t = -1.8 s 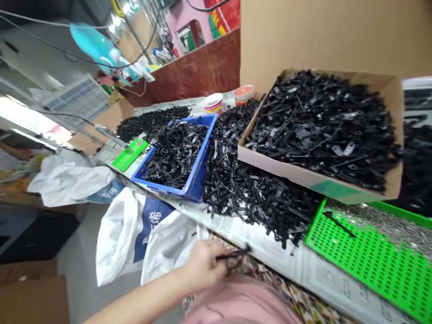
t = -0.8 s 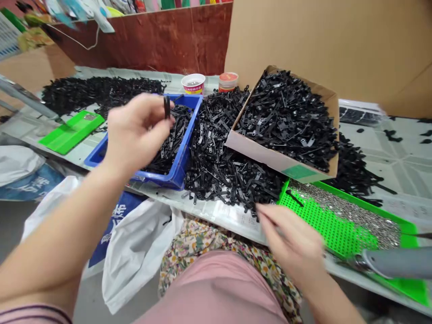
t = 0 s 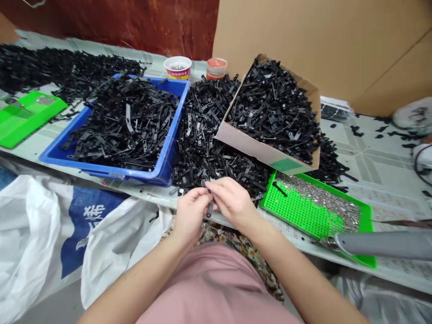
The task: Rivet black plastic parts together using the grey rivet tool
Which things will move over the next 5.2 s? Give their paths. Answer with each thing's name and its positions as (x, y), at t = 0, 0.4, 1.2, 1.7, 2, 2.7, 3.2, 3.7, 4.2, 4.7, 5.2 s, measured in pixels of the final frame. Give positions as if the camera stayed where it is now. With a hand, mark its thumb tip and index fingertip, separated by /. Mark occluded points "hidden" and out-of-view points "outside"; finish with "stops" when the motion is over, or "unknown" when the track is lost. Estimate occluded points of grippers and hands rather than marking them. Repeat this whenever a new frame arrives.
black plastic linkage assembly: (210, 198) (232, 205) (241, 203) (250, 213) (267, 214) (262, 207) (268, 205) (265, 190) (283, 211) (290, 231) (288, 235)
left hand: (215, 196)/(214, 197) (234, 200)/(237, 201) (238, 192)/(239, 197) (252, 210)/(243, 222) (269, 212)/(257, 226) (265, 208)/(261, 212) (275, 205)/(267, 209) (272, 196)/(270, 193) (295, 220)/(287, 205) (298, 237)/(293, 229) (303, 229)/(295, 235)
right hand: (218, 190)/(208, 183) (242, 206)/(236, 195) (243, 194)/(252, 183) (288, 189)/(284, 181) (277, 199)/(276, 192) (274, 200)/(273, 201) (292, 134)/(288, 137) (271, 193)/(262, 193) (300, 210)/(292, 193) (304, 215)/(292, 206) outside

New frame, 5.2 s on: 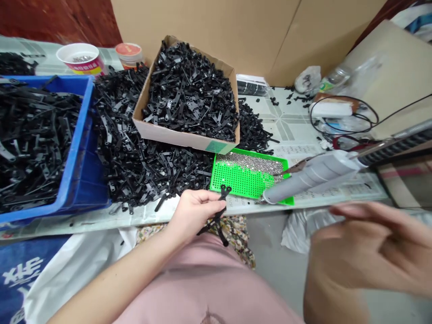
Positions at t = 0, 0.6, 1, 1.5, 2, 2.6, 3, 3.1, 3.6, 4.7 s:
grey rivet tool: (316, 176) (371, 163) (364, 165) (371, 174) (340, 168) (332, 167) (363, 163) (363, 163) (365, 168) (336, 172)
black plastic linkage assembly: (220, 213) (255, 207) (256, 205) (256, 205) (256, 205) (256, 206) (257, 200) stops
left hand: (229, 204)/(226, 210) (259, 199)/(256, 202) (260, 199)/(257, 201) (258, 197)/(254, 206) (258, 196)/(254, 208) (258, 196)/(254, 208) (259, 193)/(255, 202) stops
right hand: (320, 202)/(342, 186) (338, 167)/(324, 158) (328, 170)/(312, 161) (349, 173)/(327, 164) (330, 168)/(311, 161) (303, 176)/(290, 166) (335, 165)/(321, 158) (325, 166)/(314, 159) (318, 167)/(312, 163) (326, 171)/(310, 163)

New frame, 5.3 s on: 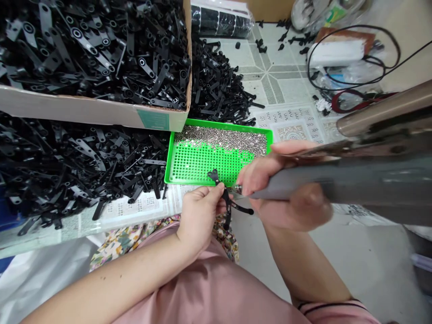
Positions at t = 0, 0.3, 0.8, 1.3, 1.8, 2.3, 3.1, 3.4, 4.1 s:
grey rivet tool: (358, 180) (392, 144) (394, 165) (367, 170) (338, 160) (347, 175) (388, 121) (395, 138) (347, 159)
black plastic linkage assembly: (225, 193) (226, 192) (224, 193) (224, 194) (223, 194) (224, 196) (225, 187) stops
left hand: (226, 182)/(225, 197) (227, 189)/(228, 197) (225, 190)/(227, 202) (224, 189)/(224, 207) (223, 190)/(221, 207) (223, 189)/(221, 209) (228, 196)/(224, 196) (228, 192)/(226, 198) (226, 189)/(226, 201)
right hand: (328, 182)/(293, 147) (325, 150)/(307, 136) (304, 156)/(300, 156) (387, 153)/(329, 136) (312, 153)/(290, 139) (264, 181)/(252, 152) (302, 134)/(295, 125) (310, 140)/(307, 131) (314, 153)/(291, 137)

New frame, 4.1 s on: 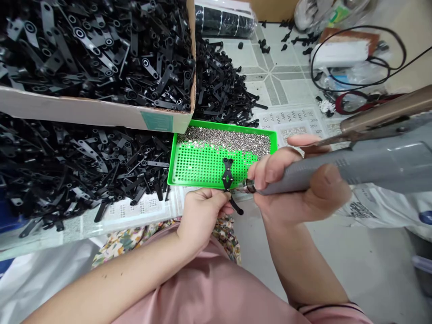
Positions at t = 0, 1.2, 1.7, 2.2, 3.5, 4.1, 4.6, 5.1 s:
black plastic linkage assembly: (228, 186) (156, 228) hidden hidden hidden hidden hidden hidden
black plastic linkage assembly: hidden hidden hidden hidden (32, 258) (53, 269) (90, 234) (86, 205)
left hand: (230, 191)/(230, 204) (150, 254)/(161, 239) unknown

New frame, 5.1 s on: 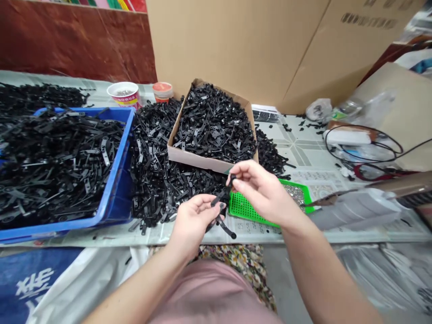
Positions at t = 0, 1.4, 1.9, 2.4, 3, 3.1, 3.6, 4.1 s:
grey rivet tool: (354, 211) (354, 211) (401, 188) (395, 193) (401, 209) (388, 206) (371, 204) (386, 205)
black plastic linkage assembly: (221, 207) (249, 234) (273, 236) (278, 234) stops
left hand: (226, 206)/(221, 202) (257, 229)/(254, 229) (275, 227)/(272, 233) (281, 228)/(278, 231) (279, 226)/(276, 235) (279, 226)/(277, 235) (279, 226)/(279, 236) (279, 222)/(278, 231)

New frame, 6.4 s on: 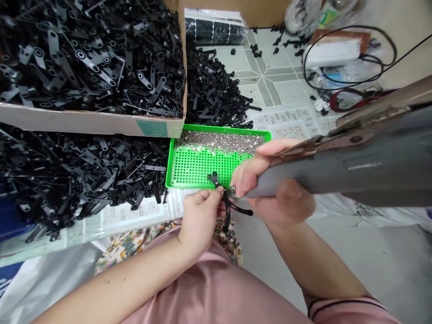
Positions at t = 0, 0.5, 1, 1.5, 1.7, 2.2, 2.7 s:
grey rivet tool: (358, 104) (357, 93) (362, 102) (338, 143) (328, 147) (320, 156) (353, 146)

